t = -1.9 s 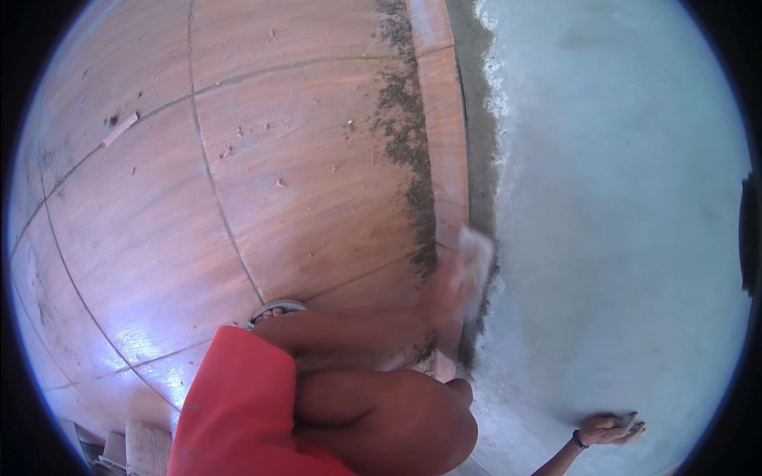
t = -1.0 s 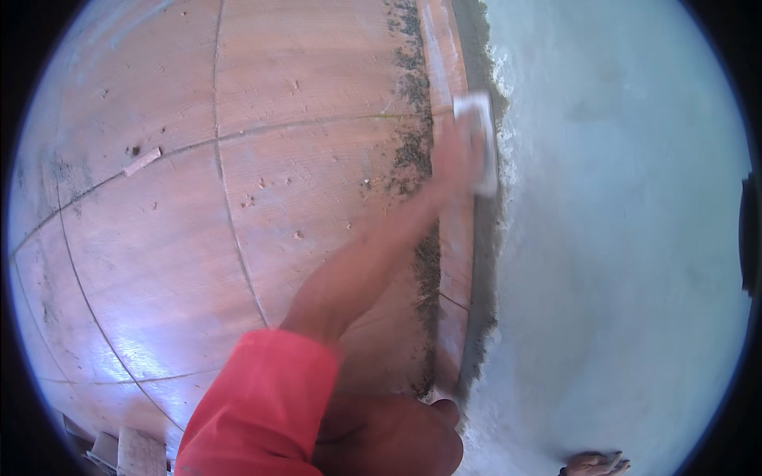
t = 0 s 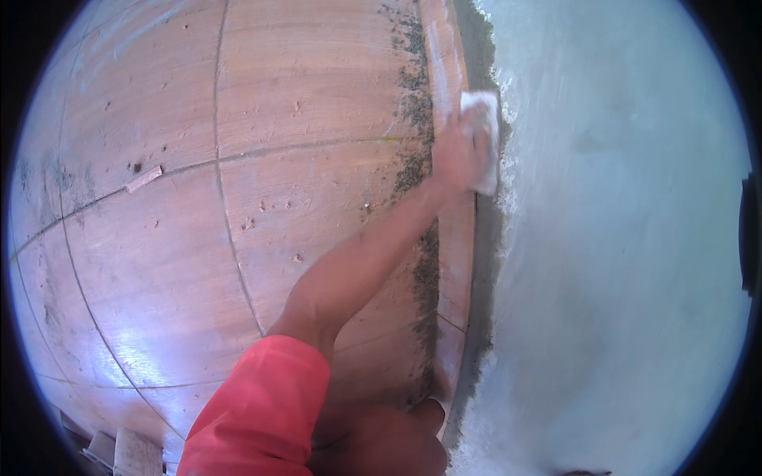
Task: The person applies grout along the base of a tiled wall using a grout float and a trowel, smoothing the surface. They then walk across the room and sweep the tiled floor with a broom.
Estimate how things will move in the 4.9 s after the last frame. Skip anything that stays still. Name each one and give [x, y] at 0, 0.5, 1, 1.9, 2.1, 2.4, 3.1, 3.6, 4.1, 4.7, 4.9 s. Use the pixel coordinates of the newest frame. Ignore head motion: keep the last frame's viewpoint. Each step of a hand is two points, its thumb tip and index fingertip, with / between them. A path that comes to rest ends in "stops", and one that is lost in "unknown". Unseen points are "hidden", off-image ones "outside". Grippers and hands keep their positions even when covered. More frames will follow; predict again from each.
white rectangular grout float: [481, 140] [486, 183] [460, 97] [438, 109] [431, 53] [450, 106] [444, 189] [434, 176] [434, 138] [419, 169] [420, 169]
left hand: [483, 127]/[479, 106] [488, 171]/[488, 150] [461, 84]/[461, 69] [442, 92]/[441, 84] [430, 27]/[429, 33] [448, 91]/[449, 83] [447, 172]/[448, 153] [438, 156]/[440, 144] [435, 118]/[440, 100] [422, 145]/[431, 139] [427, 146]/[438, 141]

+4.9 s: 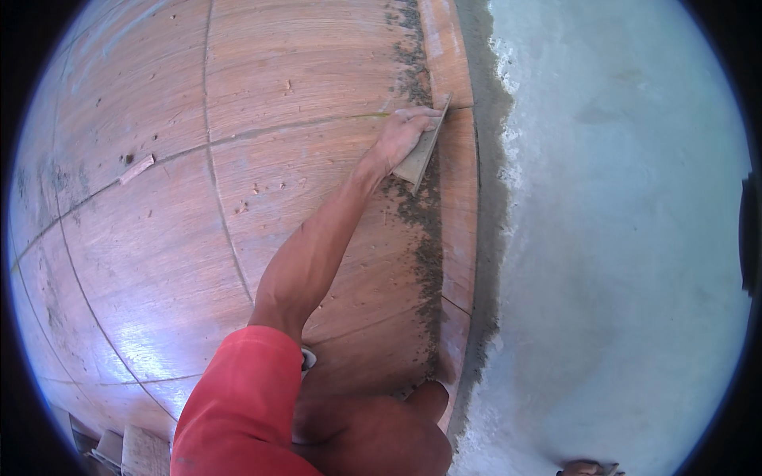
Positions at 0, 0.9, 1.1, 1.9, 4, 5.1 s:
white rectangular grout float: [423, 148] [431, 259] [431, 294] [313, 342] [432, 93] outside
left hand: [430, 124]/[441, 119] [452, 242]/[471, 218] [450, 277]/[480, 255] [329, 340]/[339, 291] [434, 93]/[433, 64] outside
right hand: [597, 466]/[615, 474] [591, 460]/[610, 460] [546, 432]/[567, 418] [323, 327]/[323, 317] unknown

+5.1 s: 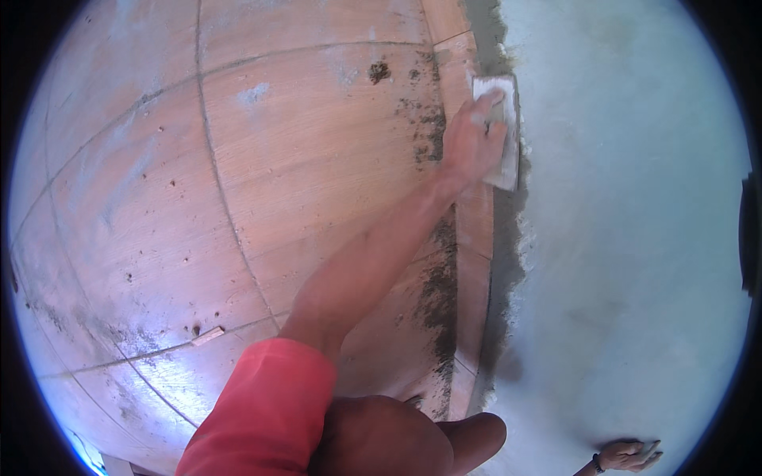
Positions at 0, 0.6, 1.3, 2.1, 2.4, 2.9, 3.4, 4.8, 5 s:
white rectangular grout float: [498, 131] [499, 171] [506, 129] [506, 96] [494, 74] [478, 49] [493, 64] [457, 95] [465, 169]
left hand: [497, 142]/[499, 112] [501, 150]/[503, 116] [505, 110]/[504, 80] [499, 73]/[499, 48] [492, 49]/[489, 32] [479, 39]/[477, 22] [489, 41]/[487, 23] [456, 86]/[454, 65] [463, 159]/[468, 134]

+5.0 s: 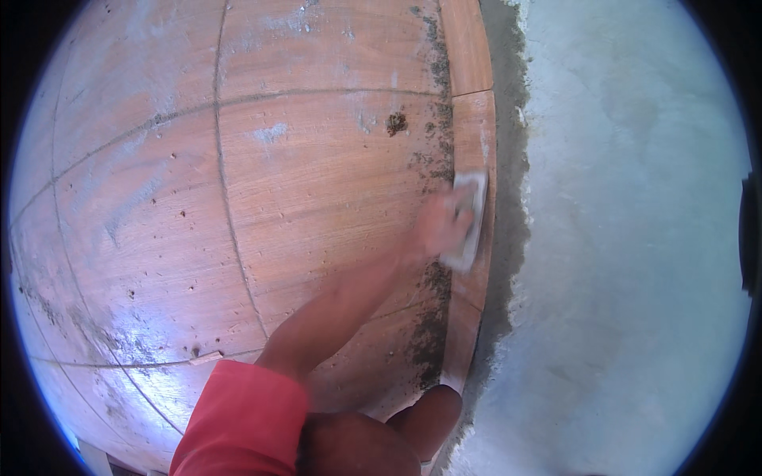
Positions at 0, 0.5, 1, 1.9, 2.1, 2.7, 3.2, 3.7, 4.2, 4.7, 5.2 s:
white rectangular grout float: [464, 221] [483, 126] [468, 359] [475, 182] [481, 201] [483, 243] [482, 276] [477, 319] [476, 231] [493, 346] [486, 368]
left hand: [464, 212]/[472, 186] [484, 114]/[487, 91] [465, 352]/[478, 331] [465, 145]/[481, 153] [472, 166]/[486, 176] [479, 213]/[485, 209] [479, 249]/[485, 241] [473, 303]/[480, 290] [472, 231]/[466, 203] [488, 355]/[500, 330] [481, 375]/[487, 352]

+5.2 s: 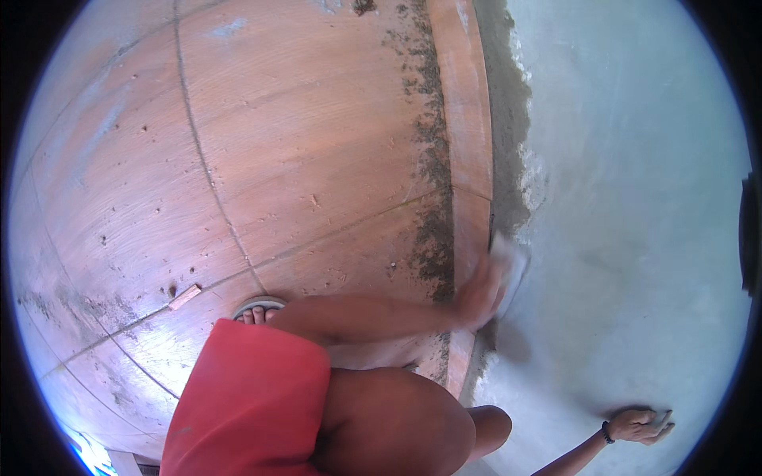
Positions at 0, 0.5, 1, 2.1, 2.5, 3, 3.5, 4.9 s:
white rectangular grout float: [505, 276] [455, 191] [499, 99] [464, 127] [487, 32] [436, 283] [169, 245] outside
small gray sponge: [658, 419] [659, 417] [656, 420] [658, 418] [657, 421] [566, 397] hidden hidden
left hand: [500, 285]/[504, 256] [461, 175]/[465, 166] [499, 84]/[487, 68] [462, 116]/[455, 90] [496, 27]/[480, 7] [440, 269]/[437, 239] [163, 221]/[154, 175] outside
right hand: [656, 414]/[671, 409] [657, 415]/[670, 409] [654, 416]/[667, 411] [655, 415]/[669, 410] [652, 417]/[669, 411] [566, 390]/[575, 379] [380, 300]/[377, 295] unknown

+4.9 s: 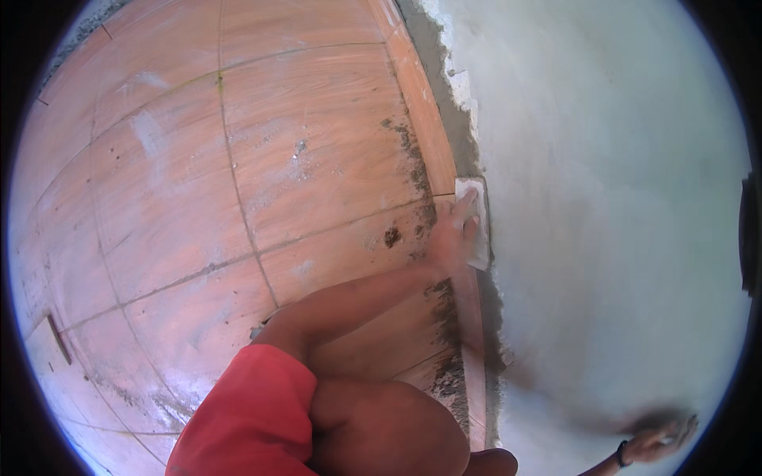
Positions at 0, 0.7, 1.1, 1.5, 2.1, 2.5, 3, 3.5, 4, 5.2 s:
white rectangular grout float: [473, 223] [469, 213] [469, 201] [462, 173] [460, 163] [453, 137] [444, 122] [449, 120] [447, 101] [448, 93]
left hand: [474, 222]/[469, 195] [471, 214]/[472, 188] [471, 197]/[469, 171] [461, 164]/[460, 139] [457, 155]/[455, 131] [450, 124]/[449, 102] [442, 117]/[444, 97] [450, 112]/[449, 93] [444, 83]/[446, 69] [440, 73]/[443, 59]

